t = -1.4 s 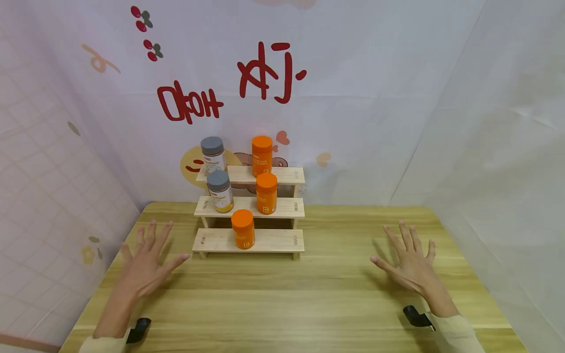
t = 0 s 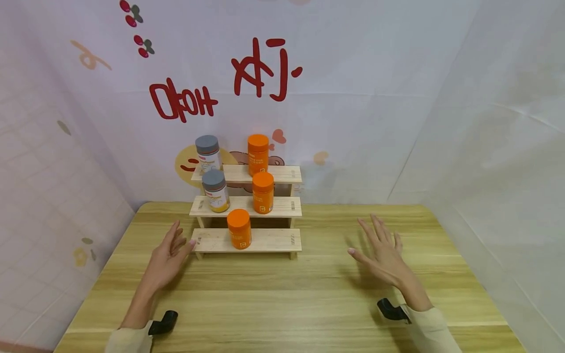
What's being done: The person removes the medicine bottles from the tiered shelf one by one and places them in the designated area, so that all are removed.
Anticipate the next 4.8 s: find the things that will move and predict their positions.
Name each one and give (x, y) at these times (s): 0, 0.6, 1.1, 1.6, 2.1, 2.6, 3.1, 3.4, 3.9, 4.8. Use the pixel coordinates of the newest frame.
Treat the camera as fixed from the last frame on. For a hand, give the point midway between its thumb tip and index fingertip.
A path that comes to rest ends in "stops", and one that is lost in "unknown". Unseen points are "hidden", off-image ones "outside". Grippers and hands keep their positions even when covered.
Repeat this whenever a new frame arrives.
left hand: (182, 230) (189, 231) stops
right hand: (356, 236) (346, 231) (336, 221) (325, 208) (316, 194) (305, 180) (290, 165) (281, 161) (265, 153) (254, 152)

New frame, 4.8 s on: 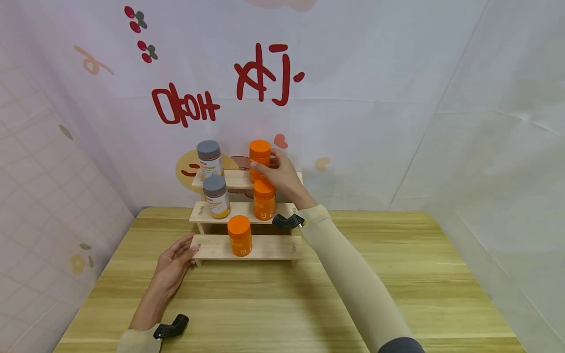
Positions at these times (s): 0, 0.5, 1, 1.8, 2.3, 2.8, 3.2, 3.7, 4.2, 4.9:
orange medicine bottle: (260, 160) (272, 159) (291, 161) (319, 173) (330, 187) (334, 205) (338, 214) (341, 220) stops
right hand: (256, 156) (268, 156) (288, 155) (317, 169) (328, 184) (334, 203) (338, 212) (340, 218) (341, 218) (346, 210)

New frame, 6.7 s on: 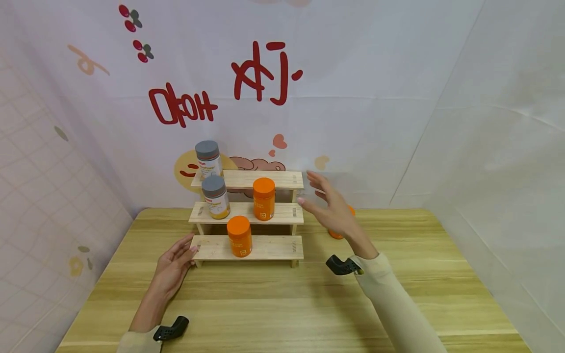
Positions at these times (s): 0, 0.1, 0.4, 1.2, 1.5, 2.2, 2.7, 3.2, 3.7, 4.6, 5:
white medicine bottle with gray cap: (209, 160) (209, 160) (209, 160) (209, 160) (209, 160) (209, 160) (209, 160) (209, 160) (211, 160) (220, 154) (227, 152)
right hand: (303, 186) (300, 185) (289, 181) (269, 165) (259, 158) (235, 148) (220, 149) (207, 155) (205, 156) (214, 147) (221, 146)

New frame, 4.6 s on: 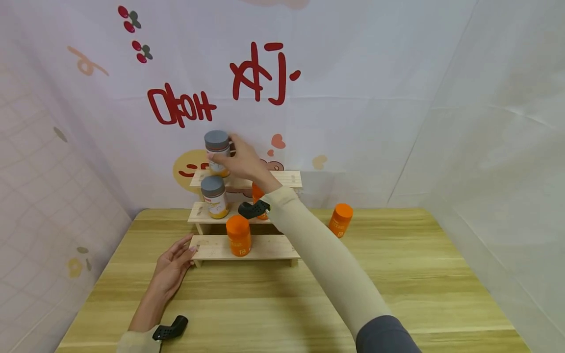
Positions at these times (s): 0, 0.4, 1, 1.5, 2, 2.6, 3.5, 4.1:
white medicine bottle with gray cap: (219, 154) (226, 152) (237, 152) (252, 154) (272, 160) (292, 169) (324, 187) (344, 191)
right hand: (213, 147) (220, 145) (230, 145) (246, 148) (269, 154) (289, 164) (324, 182) (345, 187)

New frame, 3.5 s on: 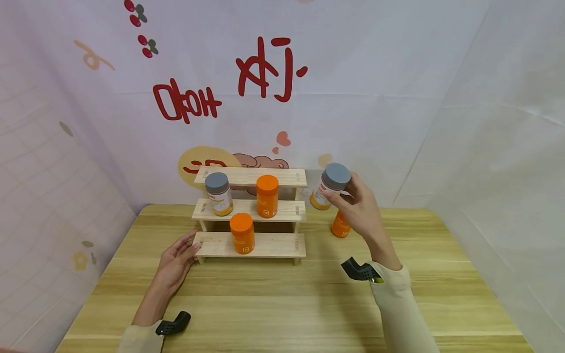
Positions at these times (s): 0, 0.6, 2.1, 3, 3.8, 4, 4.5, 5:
white medicine bottle with gray cap: (329, 186) (350, 190) (379, 208) (373, 221) stops
right hand: (330, 181) (350, 187) (381, 201) (376, 215) (375, 218) (377, 216) (382, 207) (380, 200)

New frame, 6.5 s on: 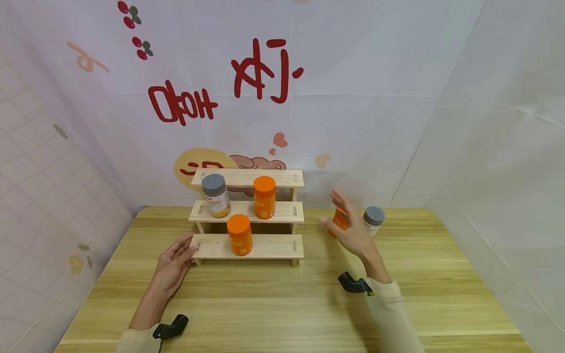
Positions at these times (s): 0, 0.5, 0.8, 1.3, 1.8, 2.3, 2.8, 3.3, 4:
orange medicine bottle: (265, 197) (265, 197) (265, 197) (265, 197) (265, 197) (265, 197) (265, 198) (270, 201) (284, 206)
right hand: (327, 205) (309, 209) (300, 209) (287, 202) (275, 195) (262, 193) (261, 193) (266, 197) (280, 202)

